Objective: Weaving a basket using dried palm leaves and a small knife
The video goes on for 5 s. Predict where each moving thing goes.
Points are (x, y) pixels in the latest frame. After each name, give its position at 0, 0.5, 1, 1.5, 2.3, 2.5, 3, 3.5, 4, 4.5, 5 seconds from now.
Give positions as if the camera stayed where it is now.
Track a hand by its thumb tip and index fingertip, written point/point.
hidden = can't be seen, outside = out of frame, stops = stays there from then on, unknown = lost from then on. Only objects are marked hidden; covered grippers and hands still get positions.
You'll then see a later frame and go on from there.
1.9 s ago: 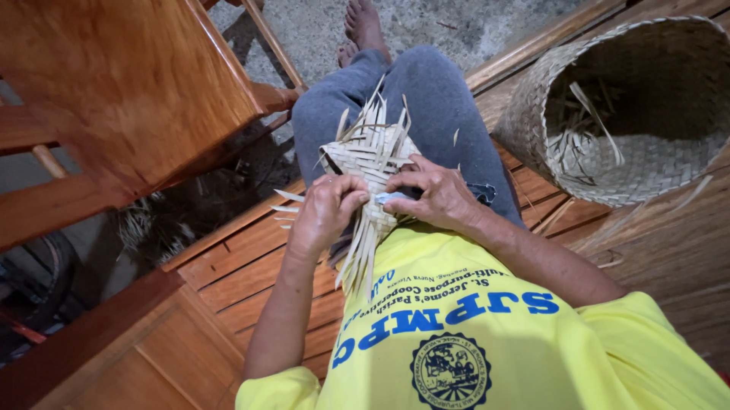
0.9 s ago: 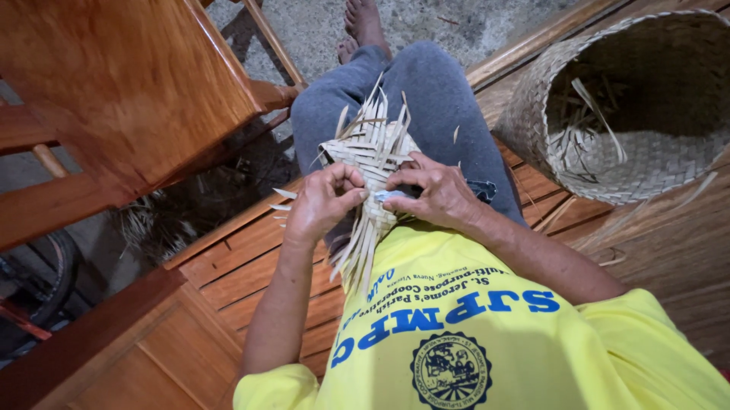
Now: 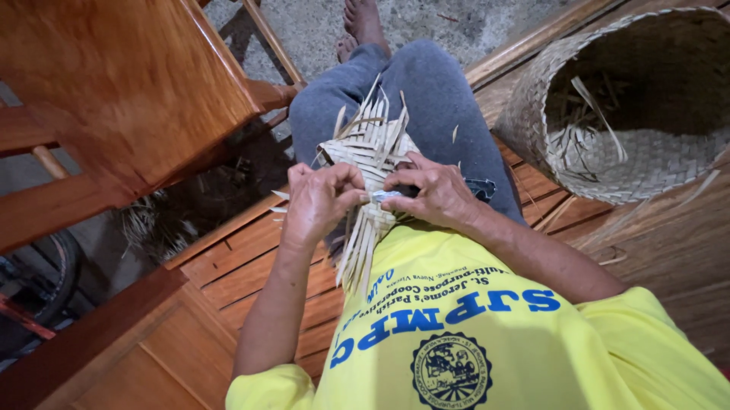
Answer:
small knife blade: (389, 196) (390, 195) (390, 195) (390, 197) (392, 192) (392, 193) (394, 192) (403, 184) (402, 198) (386, 215) (390, 228)
left hand: (366, 200)/(362, 190) (371, 199)/(363, 191) (362, 199)/(365, 189) (359, 197)/(355, 188) (354, 211)/(345, 208) (357, 199)/(353, 200) (356, 191)/(355, 199) (356, 195)/(356, 202) (364, 203)/(333, 177) (370, 196)/(348, 162) (372, 208)/(343, 176)
right hand: (386, 206)/(386, 189) (385, 205)/(385, 188) (388, 205)/(387, 187) (394, 209)/(388, 192) (391, 204)/(389, 187) (388, 205)/(386, 187) (391, 209)/(388, 185) (394, 206)/(388, 181) (392, 205)/(389, 190) (383, 208)/(366, 202) (382, 227)/(381, 211)

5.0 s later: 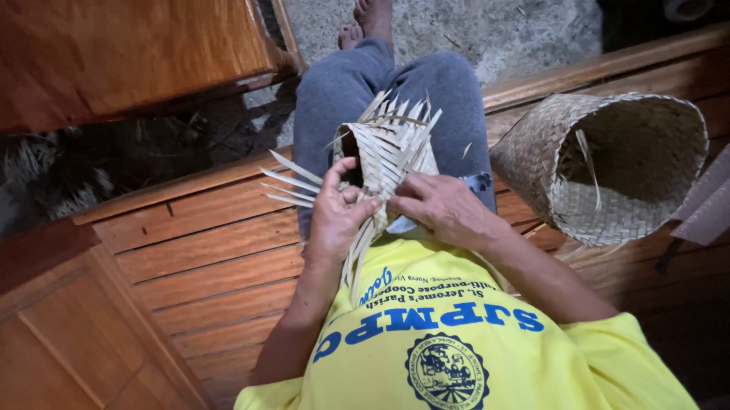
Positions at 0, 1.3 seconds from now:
small knife blade: (401, 224) (411, 201)
left hand: (376, 201)/(351, 162) (366, 191)/(370, 189)
right hand: (397, 222)/(394, 206) (399, 203)/(399, 189)

